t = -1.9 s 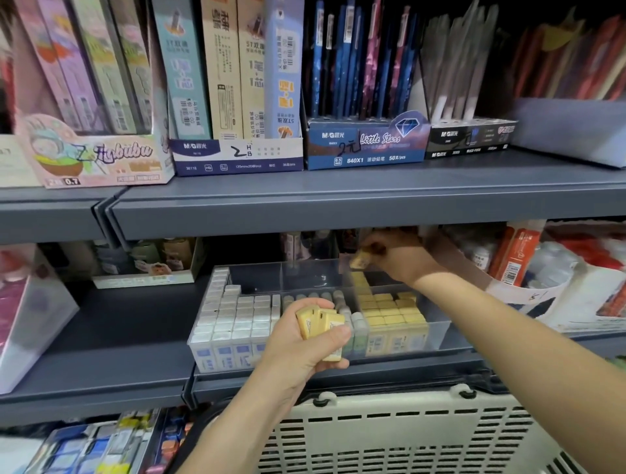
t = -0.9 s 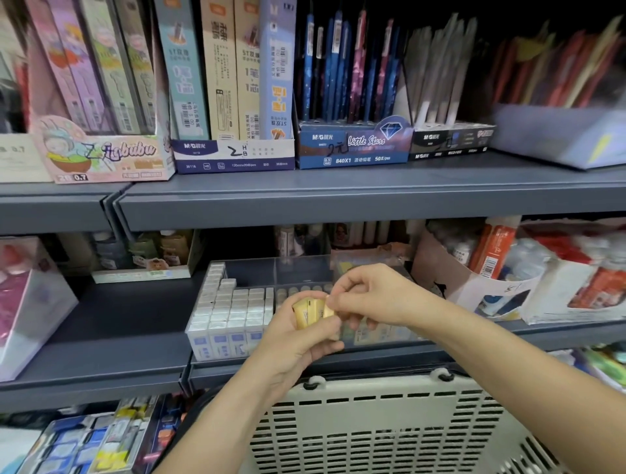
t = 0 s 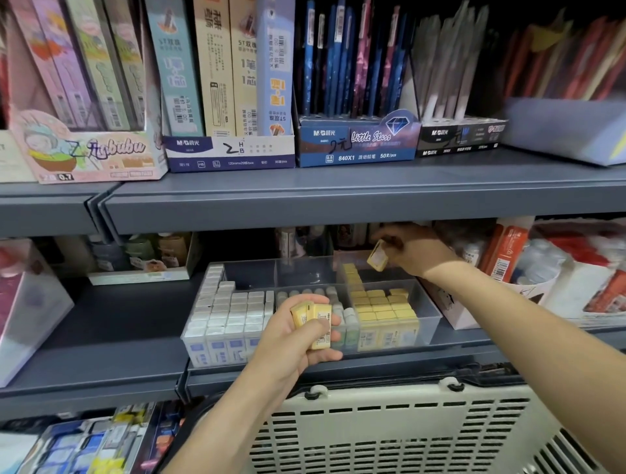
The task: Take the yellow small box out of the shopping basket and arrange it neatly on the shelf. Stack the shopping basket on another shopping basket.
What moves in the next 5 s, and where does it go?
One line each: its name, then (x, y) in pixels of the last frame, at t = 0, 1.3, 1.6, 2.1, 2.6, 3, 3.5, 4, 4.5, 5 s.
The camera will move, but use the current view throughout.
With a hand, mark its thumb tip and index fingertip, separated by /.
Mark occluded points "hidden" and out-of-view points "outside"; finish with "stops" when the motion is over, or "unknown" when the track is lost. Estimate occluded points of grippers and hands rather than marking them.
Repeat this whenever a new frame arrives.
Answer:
small yellow box: (320, 325) (329, 318) (343, 319) (369, 276) hidden hidden hidden hidden hidden hidden
small yellow box: (302, 315) (307, 312) (310, 313) (318, 311) (326, 313) (376, 264) (366, 277) hidden hidden hidden
beige shopping basket: (391, 440) (391, 440) (391, 440) (391, 440) (391, 440) (391, 440) (391, 440) outside outside outside
left hand: (326, 325)/(329, 301) (330, 312)/(328, 298) (329, 309)/(332, 300) (324, 310)/(328, 294) (328, 317)/(325, 294) (326, 322)/(320, 299) (326, 328)/(316, 303) (252, 458)/(242, 410) outside outside
right hand: (380, 244)/(374, 239) (342, 272)/(341, 288) (352, 301)/(348, 298) (378, 267)/(372, 273) (340, 275)/(337, 287) (379, 253)/(374, 251) (369, 269)/(360, 273) (528, 417)/(515, 401) outside outside

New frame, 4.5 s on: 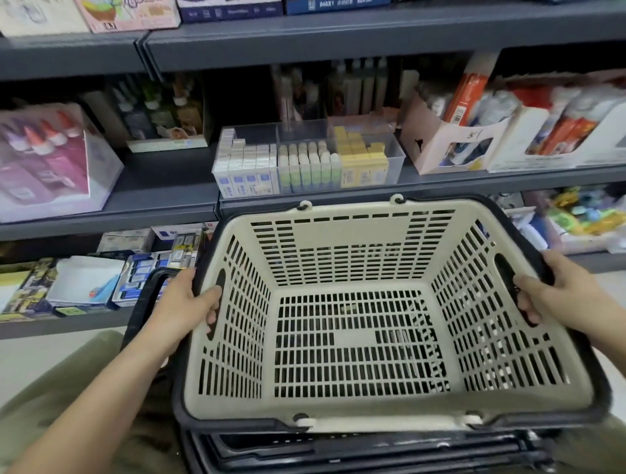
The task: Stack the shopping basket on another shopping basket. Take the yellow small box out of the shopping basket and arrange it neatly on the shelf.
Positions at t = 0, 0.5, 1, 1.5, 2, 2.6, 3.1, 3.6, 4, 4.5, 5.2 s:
beige shopping basket: (367, 313) (353, 278) (209, 239) outside outside (34, 411) (68, 410) (48, 402) stops
small yellow box: hidden hidden (345, 309) (345, 309) (345, 309) (345, 309) (345, 309) (345, 309) (345, 309) (344, 312) (316, 279)
left hand: (217, 288)/(214, 282) (145, 263)/(146, 265) outside outside outside outside outside (98, 315)/(105, 293) (278, 295)/(278, 280) (300, 296)/(299, 289) (314, 284)/(317, 283)
right hand: (513, 277)/(521, 275) (564, 209)/(558, 203) (479, 100)/(466, 110) (58, 110)/(73, 104) outside (109, 335)/(111, 334) (111, 353)/(137, 317) (142, 316)/(121, 309) (353, 303)/(351, 299) (357, 313)/(351, 313) (320, 270)/(314, 275)

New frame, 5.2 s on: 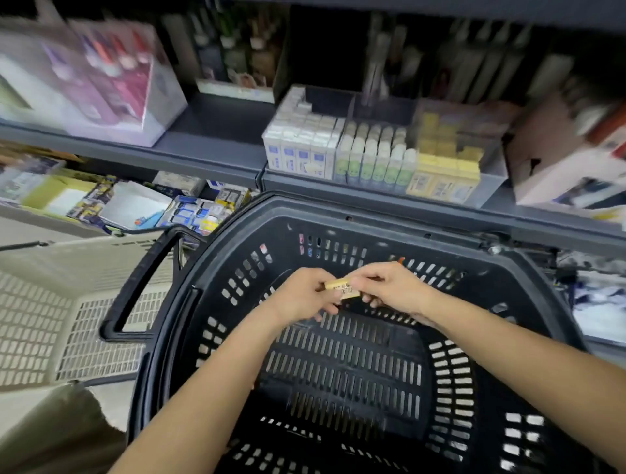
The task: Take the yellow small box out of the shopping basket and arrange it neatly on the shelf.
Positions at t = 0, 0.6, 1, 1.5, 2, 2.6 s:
small yellow box: (342, 288) (429, 231) (479, 106) (445, 125) hidden hidden
left hand: (338, 294)/(342, 293) (413, 220)/(426, 229) (417, 163)/(401, 130) (412, 172)/(397, 145) stops
right hand: (349, 281)/(341, 283) (439, 235)/(432, 225) (496, 95)/(487, 91) (453, 116)/(441, 116) (485, 140)/(475, 144) (470, 140)/(454, 148)

